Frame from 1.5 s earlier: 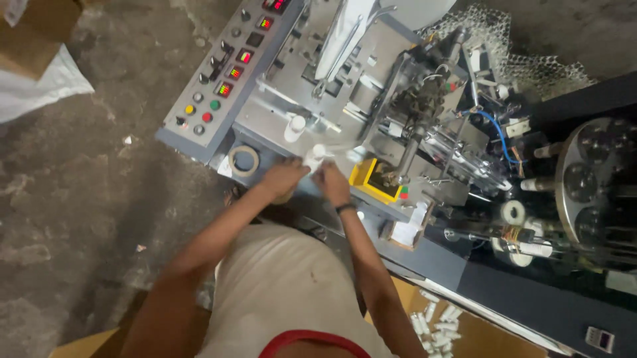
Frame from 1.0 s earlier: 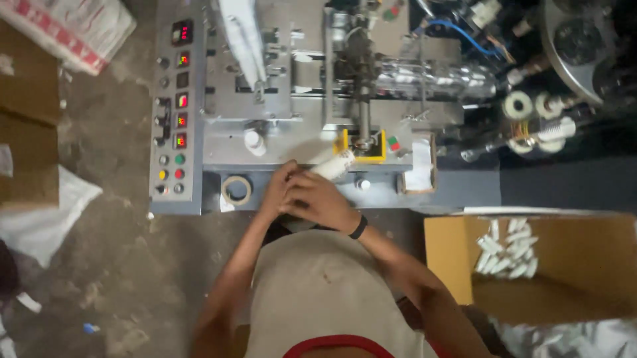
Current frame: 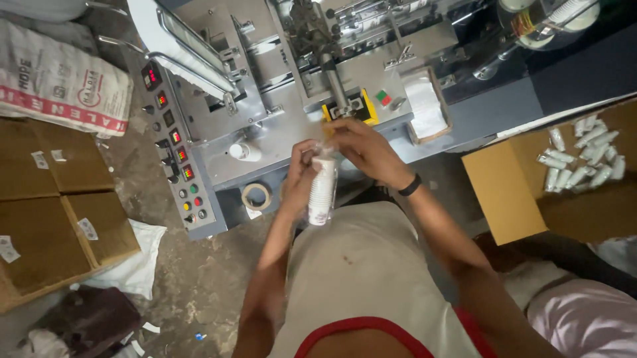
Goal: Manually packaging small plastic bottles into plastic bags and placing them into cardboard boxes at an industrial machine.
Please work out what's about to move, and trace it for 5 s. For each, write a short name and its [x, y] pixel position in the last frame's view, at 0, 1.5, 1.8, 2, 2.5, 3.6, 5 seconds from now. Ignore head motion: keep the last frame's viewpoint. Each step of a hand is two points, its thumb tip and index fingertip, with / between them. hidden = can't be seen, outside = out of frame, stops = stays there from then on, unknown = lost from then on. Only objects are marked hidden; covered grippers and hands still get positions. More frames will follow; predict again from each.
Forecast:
stack of white paper cups: hidden outside [527, 60] [459, 111] [396, 154] [319, 135] [285, 150]
short stack of white paper cups: [382, 156] [382, 156] hidden hidden hidden [306, 171] [319, 157]
left hand: [322, 165]/[314, 141] [411, 178]/[403, 167] [439, 144]/[432, 133] [438, 103]/[437, 89] [375, 187]/[361, 181] [292, 176]/[290, 174] [295, 167]/[294, 162]
right hand: [341, 150]/[332, 140] [610, 6]/outside outside [488, 121]/[485, 81] [393, 162]/[399, 146] [308, 152]/[312, 130] [285, 162]/[278, 144]

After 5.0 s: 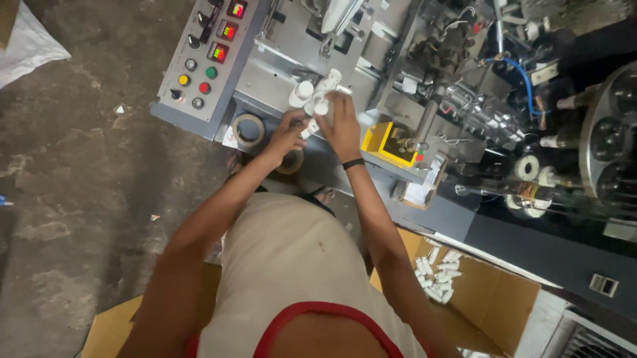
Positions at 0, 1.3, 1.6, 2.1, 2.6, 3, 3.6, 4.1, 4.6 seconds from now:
stack of white paper cups: [317, 103] [322, 114] [317, 117] [313, 114] [321, 110] stops
short stack of white paper cups: [310, 128] [322, 137] [318, 142] [317, 136] [315, 138] [323, 148] [361, 173] [374, 178] [374, 178]
left hand: [307, 123]/[303, 117] [318, 128]/[316, 133] [313, 130]/[312, 136] [313, 125]/[310, 132] [312, 129]/[311, 130] [314, 130]/[321, 132] [309, 197]/[311, 191] [309, 206]/[310, 202] [310, 206]/[301, 202]
right hand: [316, 115]/[328, 96] [344, 98]/[340, 97] [332, 111]/[331, 107] [316, 115]/[323, 110] [332, 112]/[342, 101] [326, 154]/[329, 142] [361, 179]/[373, 176] [432, 177]/[442, 174] [436, 173]/[440, 178]

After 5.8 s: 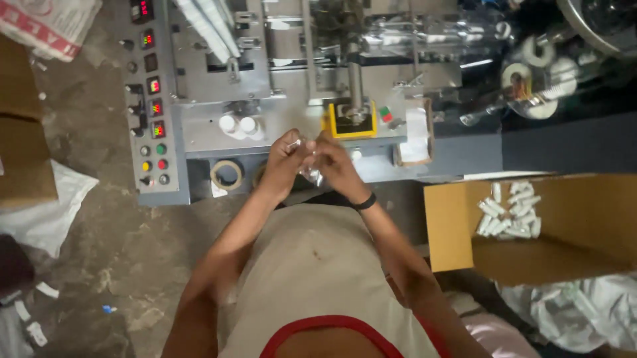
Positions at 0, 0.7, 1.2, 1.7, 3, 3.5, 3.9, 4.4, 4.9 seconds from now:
stack of white paper cups: [251, 127] [251, 127] [251, 127] [251, 127] [249, 131] [265, 133] [283, 157] [328, 143] [314, 166]
clear plastic bag: [309, 164] [306, 163] [291, 162] [296, 169] [238, 107] [259, 127] [279, 160] [300, 151] [312, 160]
left hand: [310, 144]/[299, 151] [299, 161]/[296, 160] [294, 166]/[288, 160] [286, 158]/[270, 160] [251, 150]/[243, 138] [260, 159]/[264, 148] [273, 173]/[267, 162] [283, 165]/[283, 148] [311, 177]/[311, 145]
right hand: [312, 158]/[314, 156] [302, 176]/[307, 161] [300, 166]/[310, 165] [296, 159]/[305, 160] [269, 125]/[263, 112] [277, 136]/[273, 128] [285, 182]/[281, 175] [276, 174]/[268, 166] [311, 160]/[311, 145]

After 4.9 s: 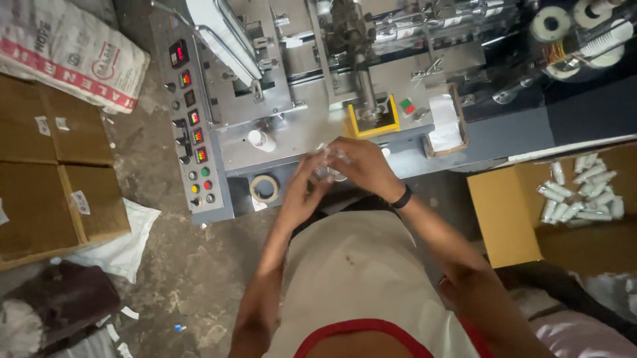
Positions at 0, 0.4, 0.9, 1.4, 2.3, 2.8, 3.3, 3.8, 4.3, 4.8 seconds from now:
stack of white paper cups: [335, 171] [317, 187] [330, 201] [353, 183] hidden hidden hidden hidden hidden hidden
clear plastic bag: [329, 164] [323, 175] [333, 197] [357, 180] hidden hidden hidden hidden hidden hidden
stack of white paper cups: hidden hidden hidden hidden [591, 37] [634, 31] [418, 157] [383, 160] [310, 138] [301, 146]
left hand: [331, 181]/[326, 150] [312, 169]/[319, 151] [340, 178]/[347, 165] [348, 158]/[350, 162] [400, 179]/[392, 170] [417, 147]/[414, 137] [389, 152]/[389, 155] [343, 200]/[337, 200] [333, 199]/[328, 197] [325, 193]/[320, 193]
right hand: [328, 164]/[326, 150] [349, 157]/[333, 144] [354, 173]/[340, 167] [344, 191]/[349, 149] [563, 53]/[588, 24] [569, 78]/[593, 43] [397, 168]/[401, 154] [377, 165]/[389, 152] [315, 154]/[315, 128] [312, 157]/[308, 135]

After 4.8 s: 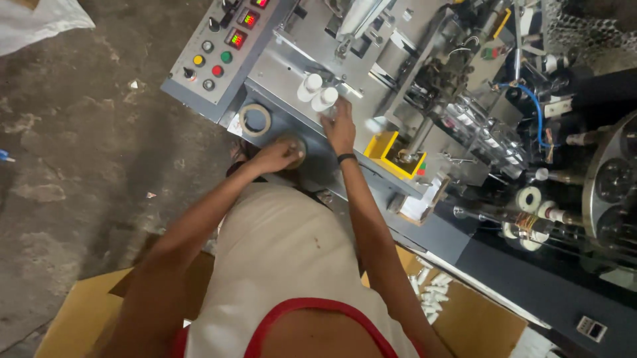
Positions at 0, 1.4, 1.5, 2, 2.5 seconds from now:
stack of white paper cups: [324, 99] [353, 91] [353, 91] [353, 91] [320, 80]
clear plastic bag: hidden [347, 145] [346, 140] [341, 134] [324, 69]
left hand: [300, 154]/[294, 149] [332, 143]/[331, 144] [339, 148]/[340, 150] [328, 143]/[328, 145] [309, 110]/[314, 97]
right hand: [320, 116]/[334, 96] [351, 157]/[368, 149] [339, 156]/[355, 145] [334, 158]/[333, 150] [329, 99]/[334, 84]

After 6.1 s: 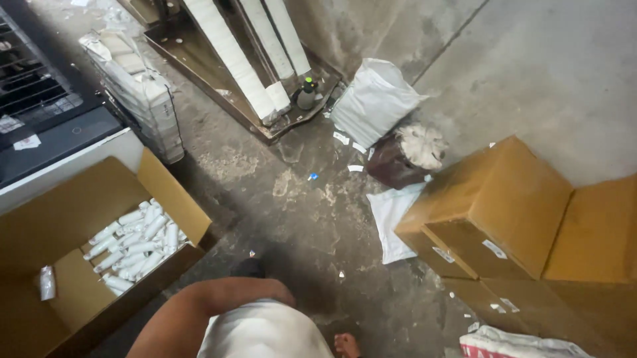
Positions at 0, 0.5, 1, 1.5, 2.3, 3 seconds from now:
left hand: [286, 322]/[289, 320] [283, 235]/[283, 230] [287, 183]/[287, 179] [299, 192]/[298, 189] [256, 168]/[252, 166] [51, 233]/[59, 237]

